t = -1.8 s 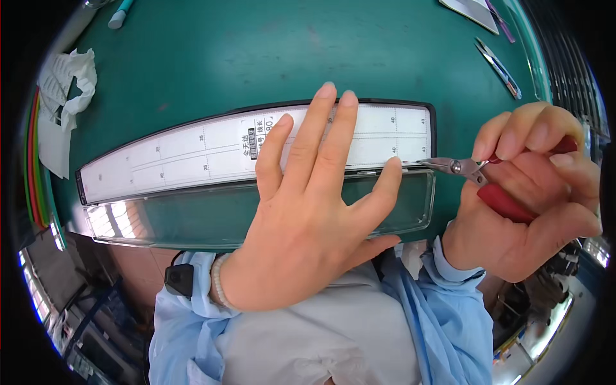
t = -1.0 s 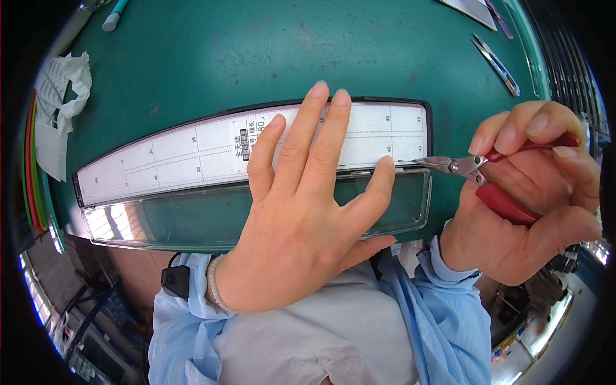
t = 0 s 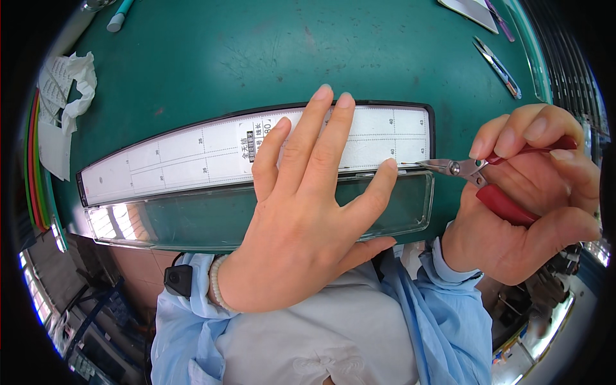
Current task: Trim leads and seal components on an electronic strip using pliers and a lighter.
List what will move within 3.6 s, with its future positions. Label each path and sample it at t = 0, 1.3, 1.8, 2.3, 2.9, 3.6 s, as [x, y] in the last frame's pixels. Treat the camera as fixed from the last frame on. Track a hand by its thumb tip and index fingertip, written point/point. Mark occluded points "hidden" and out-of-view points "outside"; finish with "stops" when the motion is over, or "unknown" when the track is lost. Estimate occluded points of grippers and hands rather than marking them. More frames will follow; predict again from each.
right hand: [585, 259]/[563, 154] [586, 267]/[566, 163] [590, 271]/[579, 164] [588, 280]/[581, 163] [588, 261]/[576, 162] [477, 107]/[508, 101]

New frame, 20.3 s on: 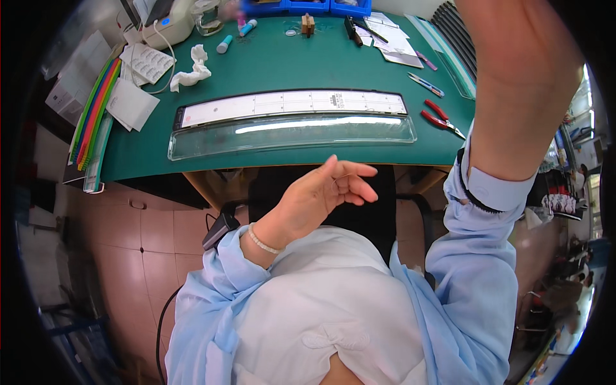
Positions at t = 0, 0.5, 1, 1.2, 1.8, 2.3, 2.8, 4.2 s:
thin clear line with small metal hooks: hidden [319, 165] [268, 126] [296, 128] [224, 123] [221, 134] [220, 135] hidden
left hand: [326, 153]/[371, 169] [284, 178]/[291, 198] [247, 141]/[249, 134] [275, 133]/[265, 119] [184, 145]/[178, 143] [217, 155]/[211, 154] [217, 155]/[211, 152] [161, 158]/[176, 142]
right hand: [523, 12]/outside outside [383, 64]/[387, 61] [320, 123]/[303, 95] [291, 104]/[287, 103] [239, 127]/[234, 128] [238, 127]/[236, 127] [366, 72]/[369, 70]

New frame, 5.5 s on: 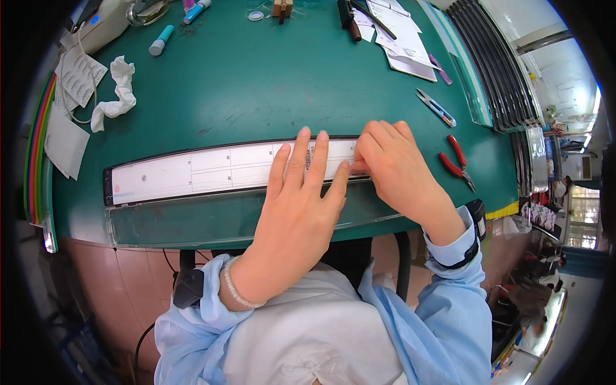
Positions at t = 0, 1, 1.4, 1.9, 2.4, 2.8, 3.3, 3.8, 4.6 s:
red-handled pliers: [462, 171] [431, 149] [397, 160] [398, 167] [398, 165] [403, 172] [400, 175] [395, 175] [402, 170]
left hand: [326, 199]/[340, 166] [339, 234]/[339, 170] [340, 240]/[340, 171] [343, 243]/[342, 174] [346, 242]/[342, 173] [345, 241]/[347, 178] [345, 241]/[346, 182] [343, 243]/[345, 180] [341, 244]/[337, 177]
right hand: [356, 162]/[365, 157] [455, 134]/[467, 81] [497, 186]/[450, 115] [505, 201]/[459, 116] [506, 206]/[457, 104] [510, 205]/[459, 113] [506, 203]/[451, 119] [502, 206]/[448, 118] [512, 202]/[466, 122]

